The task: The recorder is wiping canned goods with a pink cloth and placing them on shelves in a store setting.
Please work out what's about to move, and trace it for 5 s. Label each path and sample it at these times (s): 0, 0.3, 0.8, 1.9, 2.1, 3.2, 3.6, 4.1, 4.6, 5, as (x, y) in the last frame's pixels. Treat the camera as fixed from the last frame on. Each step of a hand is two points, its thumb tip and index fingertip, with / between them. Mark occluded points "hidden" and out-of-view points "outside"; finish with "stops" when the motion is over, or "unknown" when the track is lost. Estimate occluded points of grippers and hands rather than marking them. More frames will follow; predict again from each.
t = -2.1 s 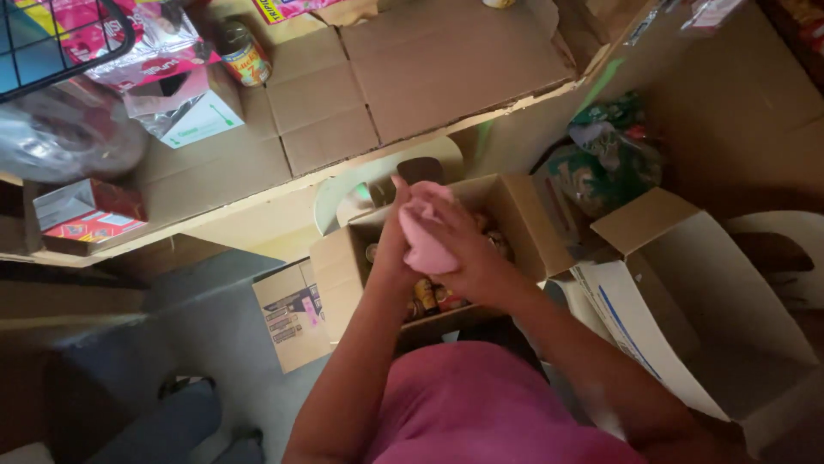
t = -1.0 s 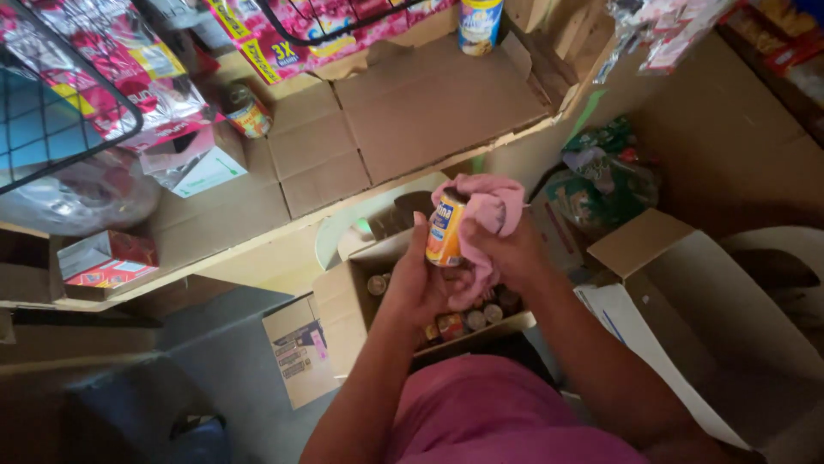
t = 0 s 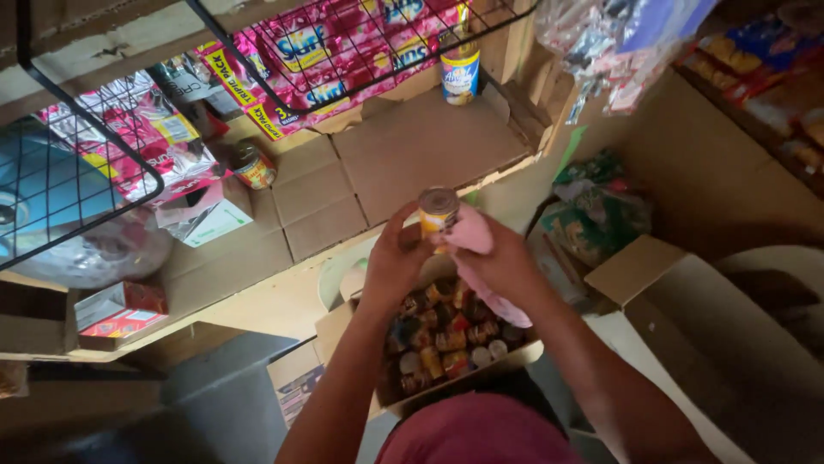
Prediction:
pink cloth: (474, 242) (458, 206) (454, 165) (423, 286) (399, 314) (406, 302) (399, 269) (402, 276) (419, 271) (418, 257)
small orange-yellow can: (438, 217) (421, 163) (420, 83) hidden hidden (398, 111) stops
green tuna can: hidden hidden hidden hidden hidden (367, 290) (371, 284) (363, 293) (340, 284) (334, 265)
left hand: (434, 241)/(422, 206) (420, 188)/(408, 161) (430, 123)/(412, 95) (379, 298)/(383, 294) (371, 319)/(369, 325) (371, 289)/(356, 281) (388, 289)/(366, 269) (392, 312)/(354, 258) (371, 312)/(315, 247) (359, 298)/(263, 207)
right hand: (453, 247)/(458, 212) (443, 200)/(439, 166) (428, 129)/(426, 125) (408, 285)/(406, 272) (389, 299)/(387, 295) (399, 277)/(393, 276) (393, 263)/(385, 256) (387, 280)/(363, 242) (396, 263)/(392, 225) (382, 249)/(381, 203)

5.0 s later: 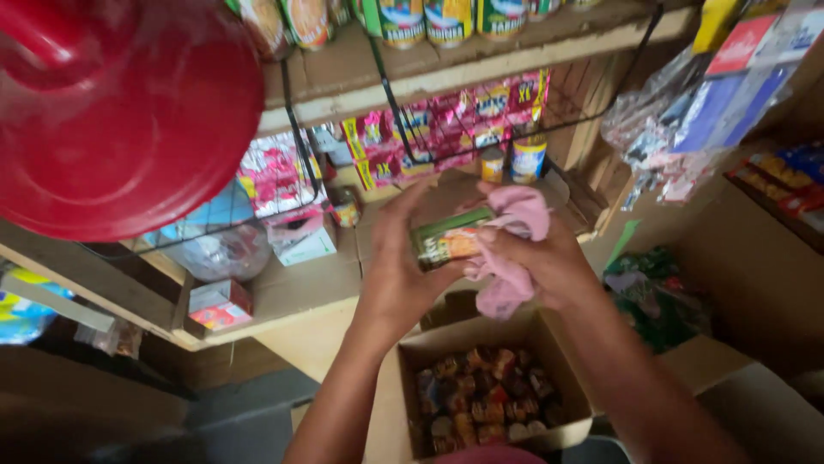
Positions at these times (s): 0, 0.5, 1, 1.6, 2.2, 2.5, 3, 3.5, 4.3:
pink cloth: (514, 245) (507, 193) (352, 25) (319, 25) (495, 209) (494, 296) (472, 344) (452, 360) (503, 340)
green tuna can: (453, 240) (431, 178) outside (274, 27) hidden hidden hidden hidden hidden
left hand: (467, 268)/(426, 184) (432, 190)/(390, 124) outside (251, 3)/outside (419, 209)/(417, 180) (464, 298)/(465, 285) (444, 379)/(438, 377) (440, 379)/(438, 376) (486, 341)/(469, 296)
right hand: (488, 234)/(489, 204) (478, 201)/(488, 155) outside (304, 18)/outside (471, 198)/(473, 163) (470, 294)/(468, 280) (465, 344)/(462, 336) (443, 361)/(445, 349) (491, 307)/(488, 313)

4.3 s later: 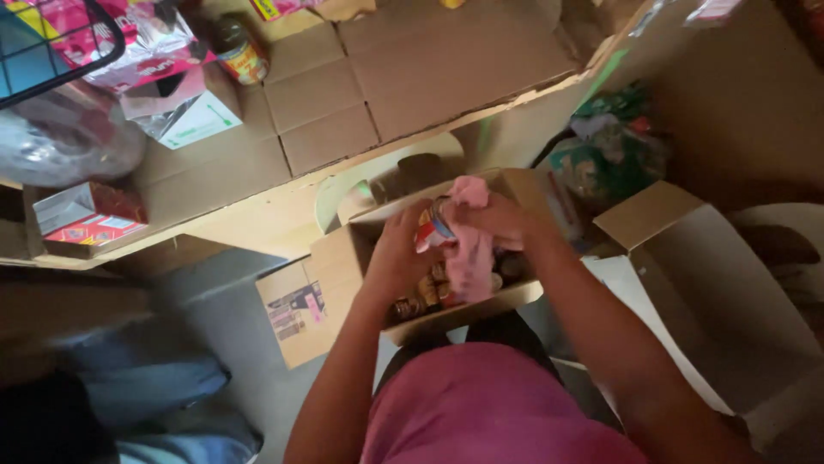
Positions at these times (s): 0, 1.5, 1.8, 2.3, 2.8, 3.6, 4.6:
pink cloth: (470, 238) (473, 205) (464, 220) (402, 175) (378, 131) (346, 114) (463, 239)
red and yellow can: (434, 227) (439, 188) (429, 170) (351, 120) (325, 73) (290, 38) hidden
left hand: (450, 249)/(429, 197) (387, 151)/(443, 153) (395, 141)/(421, 145) (373, 127)/(329, 107) (354, 112)/(331, 83) (303, 73)/(247, 59) (448, 229)/(439, 213)
right hand: (457, 202)/(454, 208) (439, 223)/(448, 167) (460, 190)/(456, 169) (380, 148)/(378, 119) (355, 108)/(356, 90) (312, 73)/(310, 65) (469, 210)/(446, 221)

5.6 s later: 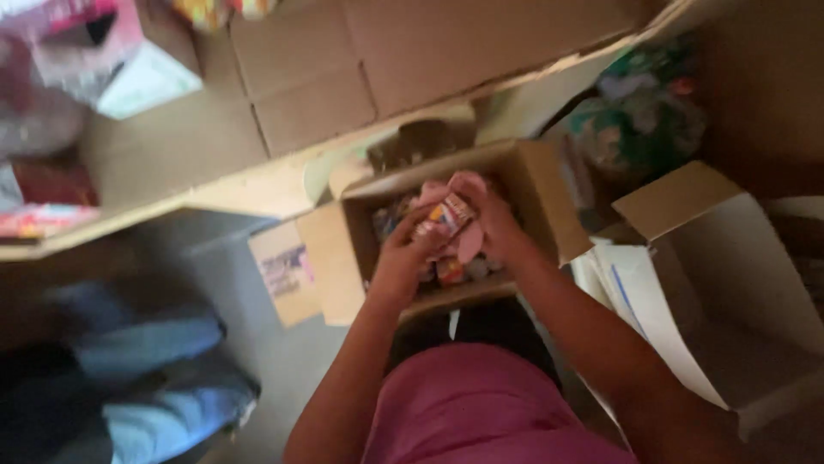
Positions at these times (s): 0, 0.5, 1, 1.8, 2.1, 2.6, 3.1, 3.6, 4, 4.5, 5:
pink cloth: (463, 213) (509, 203) (523, 212) (609, 300) (694, 311) hidden hidden hidden hidden hidden (575, 202)
red Young's Town sardine can: (442, 219) (429, 203) (455, 277) (494, 334) (609, 404) hidden hidden hidden hidden hidden hidden
left hand: (438, 229)/(435, 213) (411, 201)/(415, 165) (485, 252)/(473, 185) (518, 283)/(429, 140) (535, 311)/(450, 58) unknown
right hand: (462, 181)/(455, 176) (479, 209)/(488, 182) (557, 192)/(519, 179) (571, 295)/(588, 258) (605, 301)/(643, 201) unknown

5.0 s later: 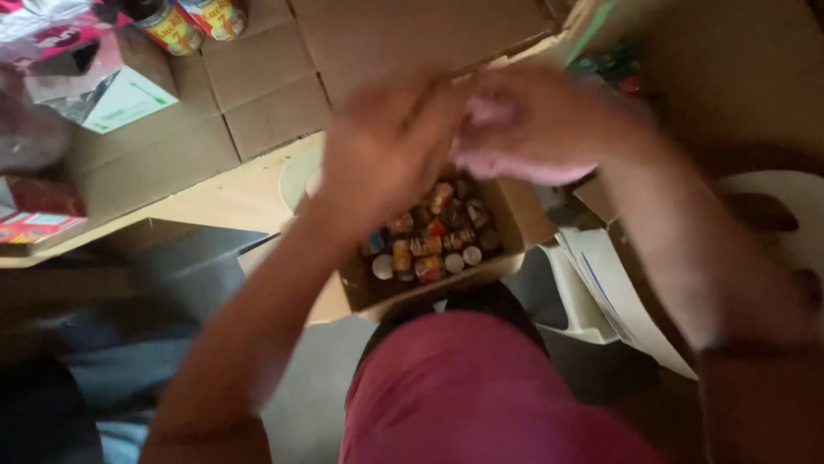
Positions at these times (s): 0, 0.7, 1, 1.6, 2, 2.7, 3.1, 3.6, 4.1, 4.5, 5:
pink cloth: (502, 142) (407, 234) (397, 227) (397, 173) (416, 169) (482, 156) (491, 105) (492, 3) outside outside outside
small orange-yellow can: hidden hidden hidden (409, 212) (415, 193) (432, 143) (439, 13) outside outside outside outside
left hand: (456, 114)/(474, 72) (406, 248)/(395, 249) (390, 237)/(373, 229) (413, 233)/(411, 196) (383, 186)/(391, 165) (438, 176)/(387, 90) (447, 55)/outside outside outside outside outside
right hand: (459, 150)/(453, 126) (405, 233)/(400, 232) (401, 223)/(397, 213) (383, 176)/(392, 161) (404, 182)/(410, 146) (470, 124)/(467, 99) (458, 66)/(459, 40) outside outside outside outside

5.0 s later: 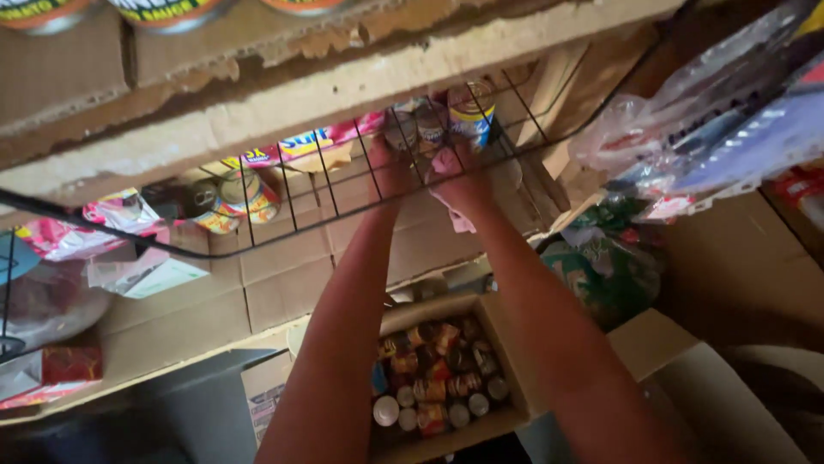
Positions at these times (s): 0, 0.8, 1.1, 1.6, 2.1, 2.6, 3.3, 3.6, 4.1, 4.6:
pink cloth: (451, 183) (447, 376) (426, 371) (433, 367) (436, 369) (467, 349) (499, 332) (524, 351) (455, 260) (452, 231)
small orange-yellow can: hidden hidden hidden hidden (431, 359) (429, 377) (453, 371) (462, 387) (406, 227) (433, 171)
left hand: (408, 147)/(392, 129) (404, 379)/(401, 365) (415, 402)/(410, 396) (411, 380)/(411, 382) (405, 352)/(408, 339) (401, 374)/(408, 352) (415, 391)/(450, 368) (447, 401)/(450, 354) (431, 233)/(402, 201) (429, 197)/(417, 178)
right hand: (437, 171)/(444, 159) (450, 380)/(451, 368) (419, 368)/(423, 368) (425, 365)/(423, 345) (438, 325)/(421, 331) (459, 353)/(453, 320) (491, 348)/(478, 316) (508, 357)/(499, 318) (450, 262)/(454, 222) (446, 231)/(448, 187)

